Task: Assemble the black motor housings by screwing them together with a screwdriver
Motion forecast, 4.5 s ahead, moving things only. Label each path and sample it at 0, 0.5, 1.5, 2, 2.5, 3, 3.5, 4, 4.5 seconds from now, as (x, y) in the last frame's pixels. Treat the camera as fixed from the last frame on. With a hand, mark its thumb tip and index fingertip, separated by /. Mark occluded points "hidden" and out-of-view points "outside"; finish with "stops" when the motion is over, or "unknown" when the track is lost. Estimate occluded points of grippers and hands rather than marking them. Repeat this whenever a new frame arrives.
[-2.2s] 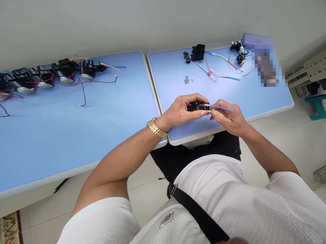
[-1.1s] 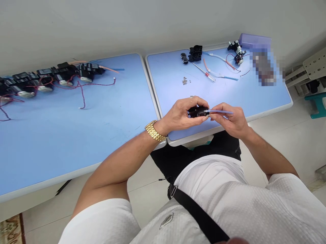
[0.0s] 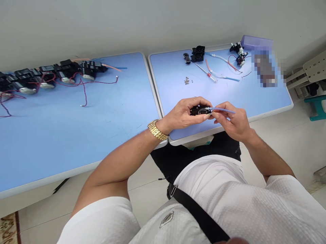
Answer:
black motor housing with tubes: (201, 110) (200, 109) (201, 110) (202, 111) (201, 112) (199, 112) (199, 110) (194, 98) (199, 102)
left hand: (211, 118)/(211, 111) (211, 115)/(209, 110) (208, 115)/(210, 113) (209, 117)/(210, 114) (209, 117)/(210, 114) (208, 115)/(207, 116) (205, 104)/(204, 112) (195, 92)/(197, 94) (205, 108)/(207, 99)
right hand: (212, 114)/(211, 113) (211, 112)/(210, 111) (211, 109)/(212, 112) (213, 110)/(214, 115) (212, 111)/(214, 117) (208, 114)/(211, 119) (207, 108)/(211, 111) (221, 102)/(219, 93) (231, 96)/(231, 88)

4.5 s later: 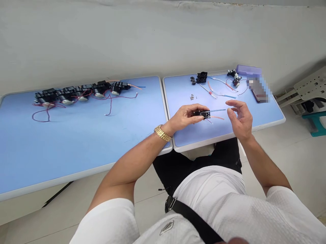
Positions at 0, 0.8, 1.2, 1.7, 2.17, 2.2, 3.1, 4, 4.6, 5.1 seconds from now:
black motor housing with tubes: (202, 114) (176, 101) (175, 105) (172, 103) (174, 98) (174, 97) (182, 108) (184, 111) stops
screwdriver with clear and red handle: (210, 94) (209, 93) (215, 91) (203, 76) (200, 79) (199, 79) (209, 77) (201, 89) (201, 90) (201, 86)
left hand: (206, 119)/(208, 112) (184, 105)/(182, 96) (183, 110)/(183, 99) (180, 106)/(178, 98) unknown
right hand: (228, 110)/(228, 103) (212, 97)/(213, 96) (217, 93)/(218, 94) (204, 78)/(205, 73) (203, 81)/(202, 75) (203, 81)/(202, 75) (213, 73)/(212, 73) (205, 83)/(202, 88) (203, 85)/(201, 89) (205, 82)/(202, 85)

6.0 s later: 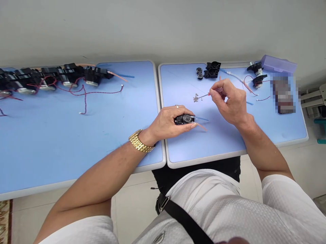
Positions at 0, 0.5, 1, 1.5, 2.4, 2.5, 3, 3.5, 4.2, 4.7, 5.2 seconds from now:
screwdriver with clear and red handle: (210, 94) (209, 94) (212, 92) (214, 90) (217, 89) (218, 87) (220, 88) (217, 90) (217, 90) (214, 93) (218, 88)
left hand: (198, 125)/(194, 118) (198, 126)/(194, 119) (198, 126)/(194, 119) (198, 125)/(194, 119) (198, 126)/(194, 119) (198, 126)/(194, 119) (198, 126)/(194, 119) (197, 126)/(199, 109) (198, 121)/(197, 107) (198, 122)/(198, 108) (195, 117)/(194, 106)
right hand: (213, 91)/(211, 93) (213, 91)/(211, 93) (216, 88)/(214, 91) (216, 86)/(214, 88) (223, 83)/(220, 89) (223, 83)/(220, 88) (223, 83)/(221, 85) (222, 84)/(218, 86) (221, 82)/(219, 85) (218, 85)/(215, 87) (221, 83)/(219, 86)

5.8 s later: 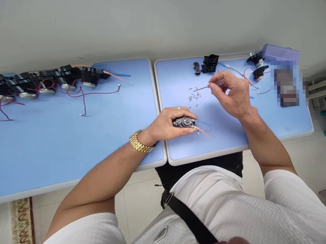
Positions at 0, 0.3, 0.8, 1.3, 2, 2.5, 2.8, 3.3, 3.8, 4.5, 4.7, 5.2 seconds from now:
black motor housing with tubes: (184, 122) (188, 128) (187, 122) (183, 111) (185, 114) stops
screwdriver with clear and red handle: (209, 86) (207, 88) (213, 82) (220, 92) (212, 103) (210, 103) (210, 104) (210, 104) (209, 105) (211, 105) (211, 105) (211, 109)
left hand: (197, 131)/(196, 121) (198, 138)/(201, 128) (198, 130)/(197, 121) (197, 117)/(193, 107) (198, 120)/(195, 110) (198, 121)/(195, 111) (198, 121)/(195, 111) (198, 121)/(196, 111) (193, 117)/(195, 111) (192, 118)/(196, 111) (192, 118)/(196, 111) (195, 121)/(197, 112)
right hand: (211, 85)/(210, 87) (210, 87)/(208, 88) (216, 76)/(216, 81) (222, 84)/(223, 90) (214, 99)/(213, 102) (213, 99)/(212, 104) (211, 98)/(211, 104) (212, 100)/(211, 105) (212, 99)/(210, 105) (214, 100)/(214, 105) (214, 100)/(214, 105) (214, 107)/(212, 113)

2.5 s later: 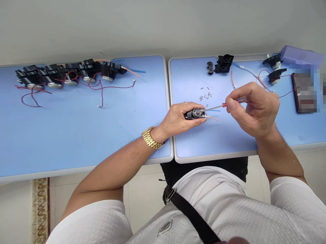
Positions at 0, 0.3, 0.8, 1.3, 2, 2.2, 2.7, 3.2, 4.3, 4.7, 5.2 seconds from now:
screwdriver with clear and red handle: (225, 104) (224, 105) (224, 105) (223, 106) (226, 106) (225, 106) (225, 111) (225, 116) (226, 113) (226, 111) (226, 110)
left hand: (208, 121)/(205, 111) (208, 121)/(206, 111) (208, 121)/(206, 111) (203, 117)/(206, 111) (203, 118)/(206, 111) (203, 118)/(206, 111) (205, 121)/(208, 112) (207, 126)/(209, 116) (206, 124)/(207, 115) stops
right hand: (228, 100)/(226, 105) (226, 100)/(225, 106) (227, 101)/(225, 107) (227, 101)/(224, 107) (229, 102)/(229, 107) (229, 102)/(228, 107) (228, 109)/(226, 115) (227, 115)/(227, 116) (221, 116)/(230, 114) (227, 112)/(226, 113) (227, 111)/(224, 108)

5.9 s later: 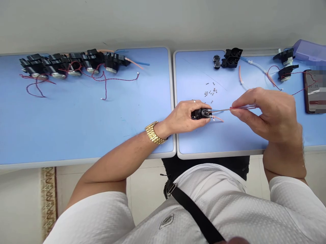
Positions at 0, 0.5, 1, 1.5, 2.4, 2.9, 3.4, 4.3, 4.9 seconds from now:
right hand: (230, 111)/(233, 111) (233, 111)/(230, 109) (233, 107)/(230, 104) (231, 110)/(233, 106) (229, 109)/(235, 110) (234, 107)/(232, 109) (233, 107)/(227, 105) (228, 110)/(235, 111) (228, 110)/(232, 113)

